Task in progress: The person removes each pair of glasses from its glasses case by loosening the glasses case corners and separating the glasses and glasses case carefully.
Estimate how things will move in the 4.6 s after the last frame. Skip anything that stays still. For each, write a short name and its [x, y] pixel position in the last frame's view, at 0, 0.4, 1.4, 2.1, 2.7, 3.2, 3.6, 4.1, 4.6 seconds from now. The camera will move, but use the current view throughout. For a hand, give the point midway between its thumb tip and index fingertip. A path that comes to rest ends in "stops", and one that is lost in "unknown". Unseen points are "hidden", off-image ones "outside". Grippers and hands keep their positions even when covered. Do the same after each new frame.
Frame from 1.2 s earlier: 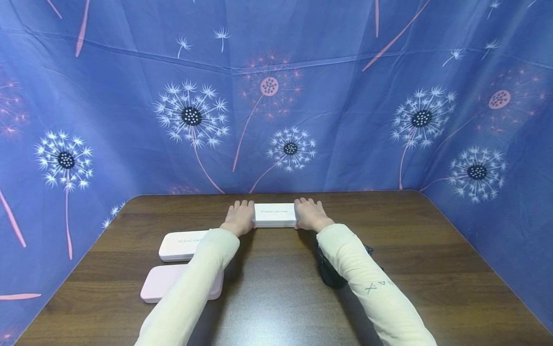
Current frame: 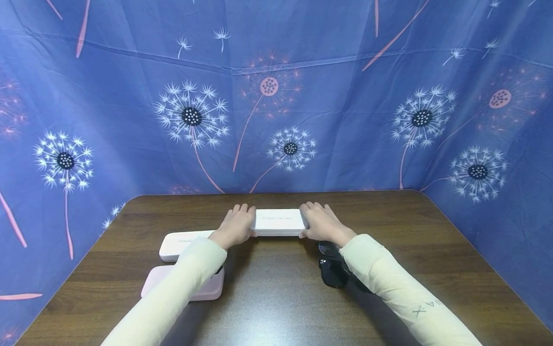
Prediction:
white glasses case: [278, 222] [279, 230] [279, 252] stops
left hand: [259, 224] [260, 232] [258, 258] [256, 263] [258, 260] stops
right hand: [305, 226] [307, 235] [308, 255] [307, 260] [306, 258] [305, 260] [304, 259] [304, 257] [303, 255]

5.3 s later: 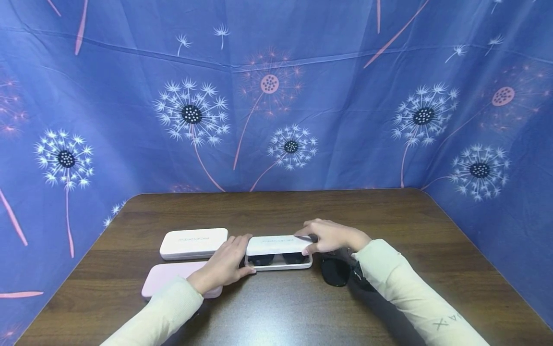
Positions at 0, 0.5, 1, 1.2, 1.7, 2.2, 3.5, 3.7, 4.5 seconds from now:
right hand: [303, 247] [303, 244] [302, 233] [302, 232] [304, 228] [303, 225] [289, 256] [288, 257] [284, 255]

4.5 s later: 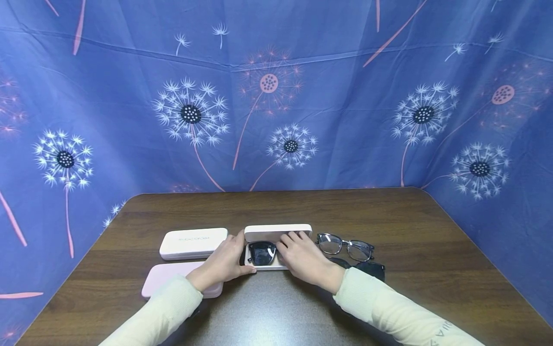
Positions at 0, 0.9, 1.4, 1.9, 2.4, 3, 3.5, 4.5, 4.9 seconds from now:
black sunglasses: [277, 253] [277, 253] [277, 253] [276, 252] [277, 252] [278, 252] [282, 254] [289, 278] [291, 283]
right hand: [284, 255] [285, 253] [285, 252] [283, 250] [283, 251] [283, 251] [287, 254] [296, 276] [296, 281]

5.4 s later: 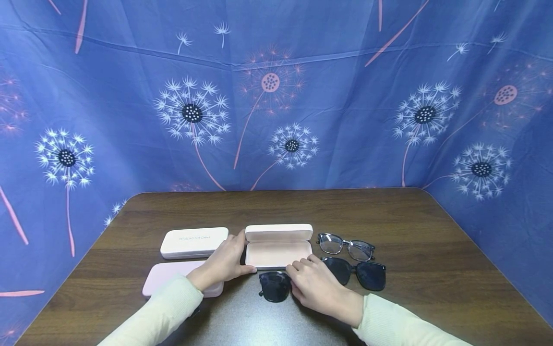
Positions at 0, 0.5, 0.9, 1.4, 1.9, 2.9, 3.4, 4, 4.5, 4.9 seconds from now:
right hand: [297, 282] [297, 281] [300, 264] [308, 234] [310, 220] [303, 227] [302, 229] [301, 231] [301, 238] [302, 246]

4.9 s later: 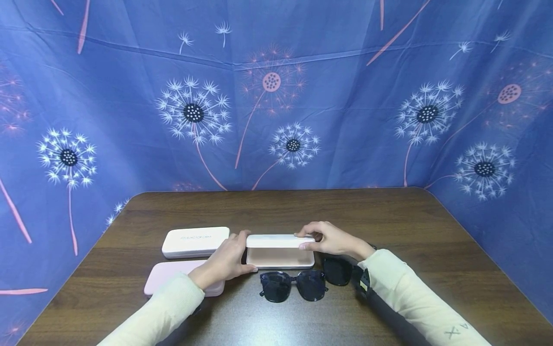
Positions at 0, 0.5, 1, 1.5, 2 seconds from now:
right hand: [303, 246] [304, 251] [303, 261] [303, 256] [302, 251]

